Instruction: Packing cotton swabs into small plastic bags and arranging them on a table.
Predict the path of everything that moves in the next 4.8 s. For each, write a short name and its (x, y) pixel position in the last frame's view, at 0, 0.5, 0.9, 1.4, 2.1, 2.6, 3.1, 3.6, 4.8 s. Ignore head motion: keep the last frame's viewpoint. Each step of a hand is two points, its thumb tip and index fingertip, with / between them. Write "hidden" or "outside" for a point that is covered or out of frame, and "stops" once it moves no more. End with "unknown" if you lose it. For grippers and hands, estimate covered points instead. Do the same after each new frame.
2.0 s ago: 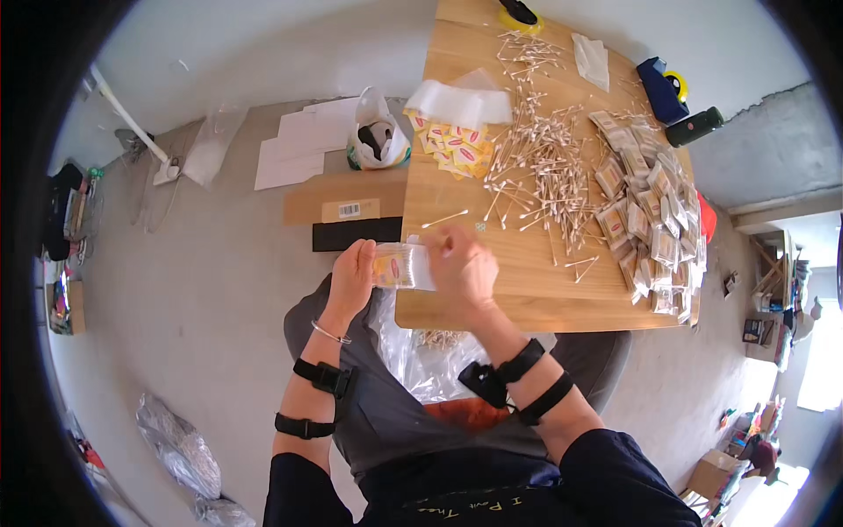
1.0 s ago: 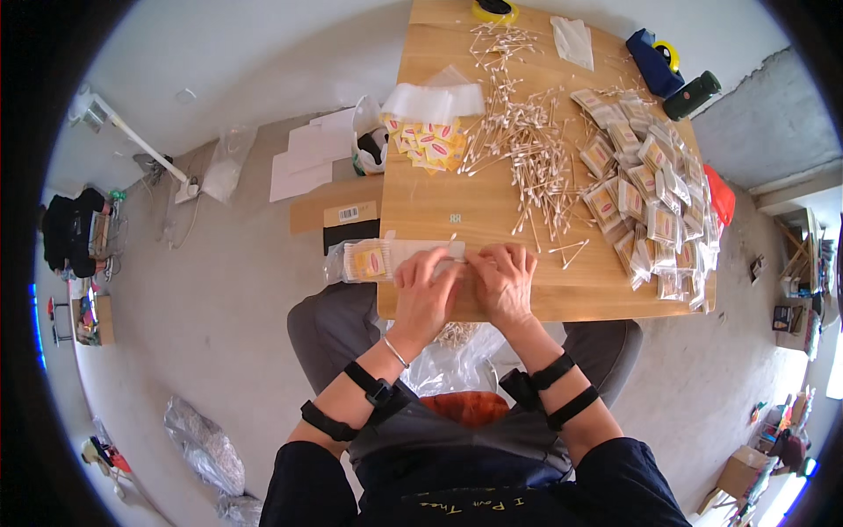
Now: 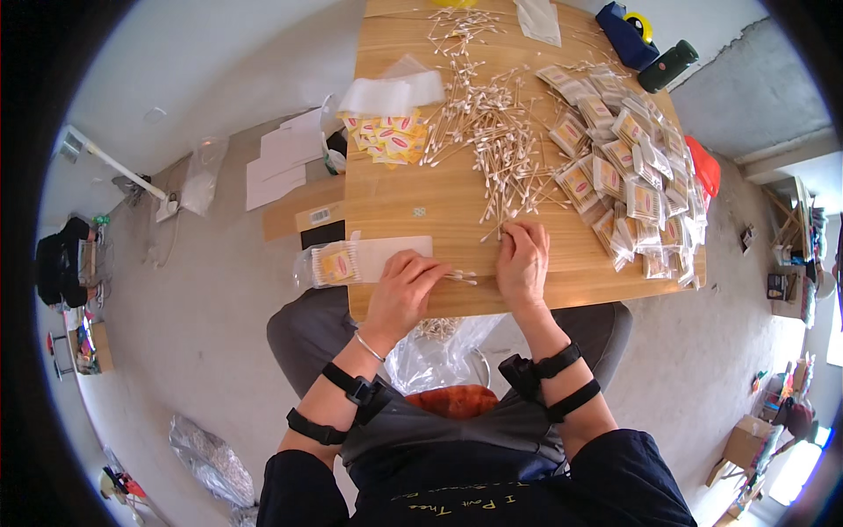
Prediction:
small bunch of cotton swabs: (457, 275) (440, 261) (446, 268) (432, 261) (414, 259) (410, 260) (403, 259) (405, 258) (432, 286)
left hand: (428, 286)/(444, 267) (435, 284)/(442, 267) (433, 275)/(426, 232) (435, 277)/(419, 235) (404, 267)/(393, 227) (402, 264)/(391, 226) (400, 264)/(387, 225) (402, 264)/(388, 226) (414, 276)/(429, 286)
right hand: (504, 237)/(506, 225) (452, 260)/(437, 247) (475, 231)/(462, 212) (454, 247)/(450, 243) (419, 281)/(434, 225) (415, 277)/(432, 217) (423, 280)/(433, 227) (441, 239)/(440, 231) (442, 292)/(437, 293)

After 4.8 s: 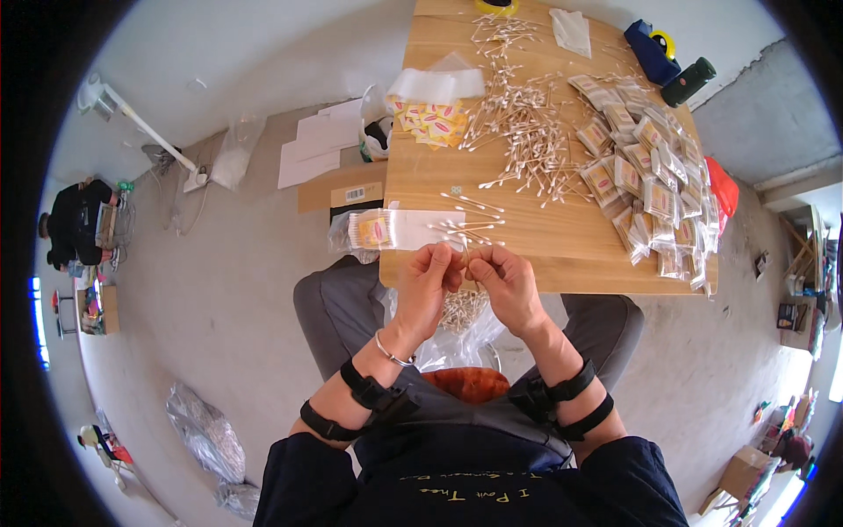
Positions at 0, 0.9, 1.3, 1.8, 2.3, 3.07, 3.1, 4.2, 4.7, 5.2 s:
small bunch of cotton swabs: (466, 224) (466, 224) (466, 224) (466, 224) (466, 224) (466, 224) (466, 224) (466, 215) (456, 215) (452, 215)
single cotton swab: (466, 258) (475, 278) (466, 284) (464, 282) (467, 271) (452, 262) (452, 262) hidden hidden hidden
left hand: (446, 244)/(458, 256) (469, 256)/(478, 251) (458, 265)/(468, 270) (453, 269)/(462, 275) (458, 260)/(466, 255) (423, 243)/(431, 246) (423, 243)/(430, 247) (459, 253)/(452, 209) (461, 250)/(446, 211) (462, 250)/(440, 207)
right hand: (471, 263)/(465, 264) (479, 281)/(470, 285) (468, 295)/(466, 297) (467, 287)/(465, 299) (474, 279)/(465, 291) (488, 271)/(466, 267) (485, 273)/(465, 268) (483, 241)/(489, 229) (479, 233)/(483, 228) (482, 218)/(482, 202)

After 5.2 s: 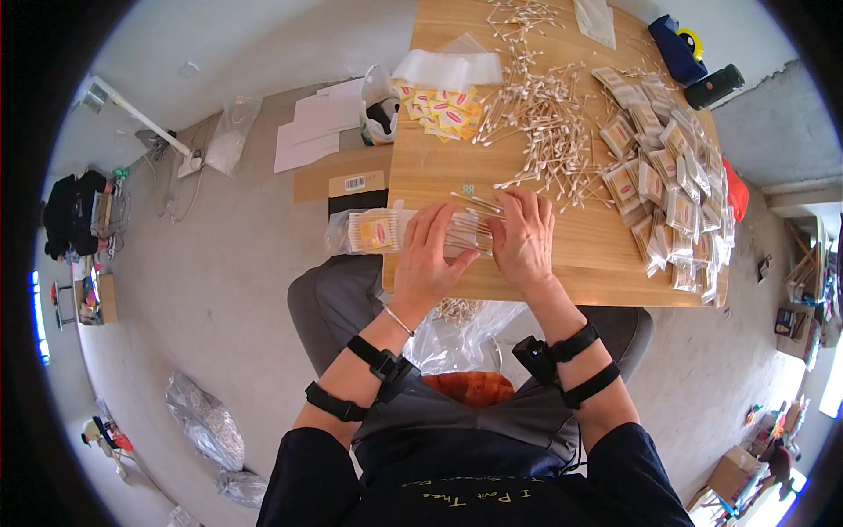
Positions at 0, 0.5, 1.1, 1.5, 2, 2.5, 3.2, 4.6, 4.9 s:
small bunch of cotton swabs: (469, 231) (469, 239) (468, 236) (463, 235) (456, 238) (450, 237) (451, 235) (474, 241) (475, 239)
left hand: (472, 253)/(450, 207) (472, 252)/(445, 199) (446, 253)/(446, 200) (441, 252)/(445, 199) (431, 235)/(426, 196) (433, 232)/(426, 195) (428, 231)/(424, 196) (459, 246)/(458, 217) (462, 244)/(456, 210)
right hand: (495, 220)/(496, 202) (498, 229)/(496, 202) (498, 237)/(494, 215) (489, 237)/(489, 229) (475, 258)/(476, 238) (445, 284)/(460, 231) (470, 236)/(471, 226) (508, 227)/(506, 215) (499, 216)/(498, 212)

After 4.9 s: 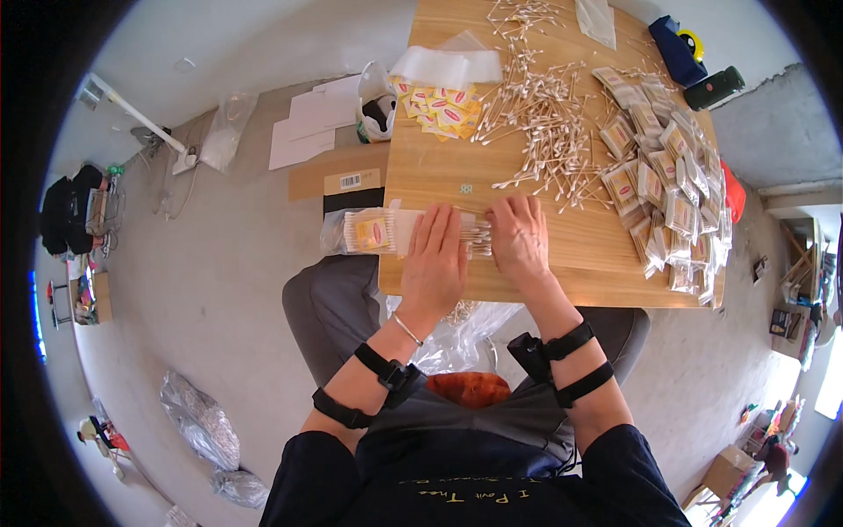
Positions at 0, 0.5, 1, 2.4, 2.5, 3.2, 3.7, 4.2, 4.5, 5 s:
small bunch of cotton swabs: (472, 240) (451, 235) stops
left hand: (458, 244)/(453, 210) (435, 236)/(428, 198) (433, 230)/(432, 193) (413, 228)/(426, 192) (414, 227)/(425, 192) unknown
right hand: (496, 216)/(494, 212) (455, 258)/(465, 213) (492, 225)/(494, 194) (511, 203)/(510, 181) (515, 193)/(512, 179) (515, 189)/(518, 179) (521, 188)/(525, 181) (486, 210)/(488, 206) (468, 205)/(469, 203) (507, 220)/(504, 212)

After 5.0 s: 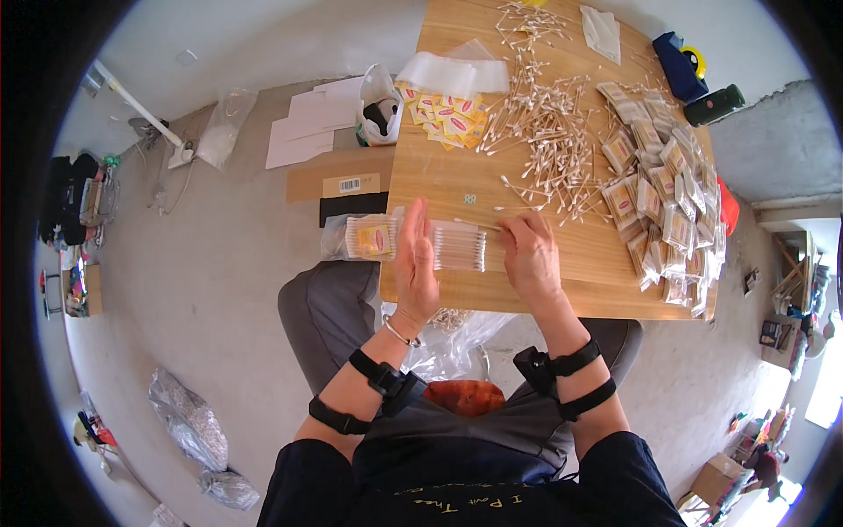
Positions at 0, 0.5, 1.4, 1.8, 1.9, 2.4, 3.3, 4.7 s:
left hand: (416, 236)/(414, 200) (418, 237)/(416, 199) (415, 234)/(426, 196) (412, 229)/(424, 194) (413, 232)/(421, 199) (467, 304)/(453, 263) (476, 300)/(451, 253) (467, 271)/(450, 234)
right hand: (508, 231)/(506, 222) (487, 230)/(480, 217) (435, 295)/(465, 232) (432, 292)/(465, 231) (431, 293)/(464, 231) (446, 288)/(466, 227) (448, 286)/(466, 228) (442, 284)/(463, 228)

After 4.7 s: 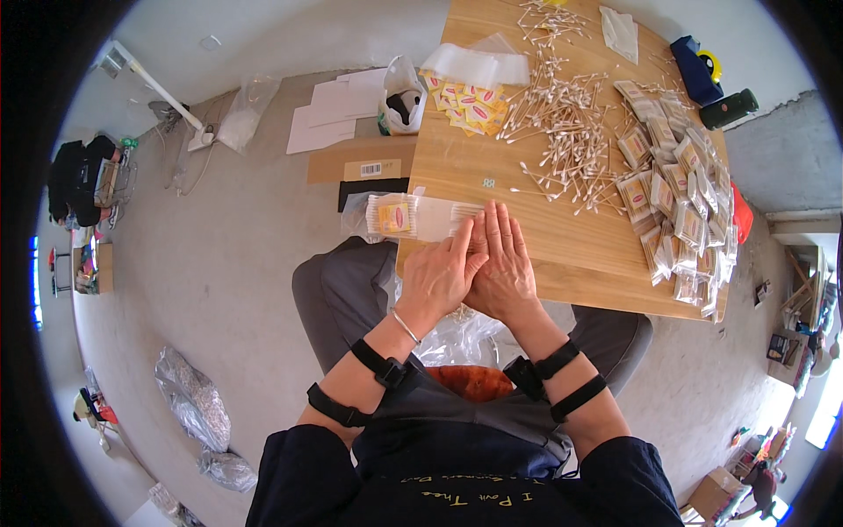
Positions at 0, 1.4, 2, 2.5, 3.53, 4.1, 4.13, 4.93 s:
left hand: (483, 254)/(467, 217) (444, 221)/(438, 189) (433, 214)/(442, 183) (417, 214)/(430, 186) (418, 216)/(433, 189) (472, 228)/(483, 227) (471, 229)/(483, 229) (464, 254)/(458, 208)
right hand: (457, 267)/(480, 213) (441, 289)/(481, 216) (434, 283)/(478, 220) (478, 255)/(481, 231) (489, 242)/(490, 237) (490, 261)/(490, 259) (489, 264)/(489, 260) (531, 200)/(532, 192)

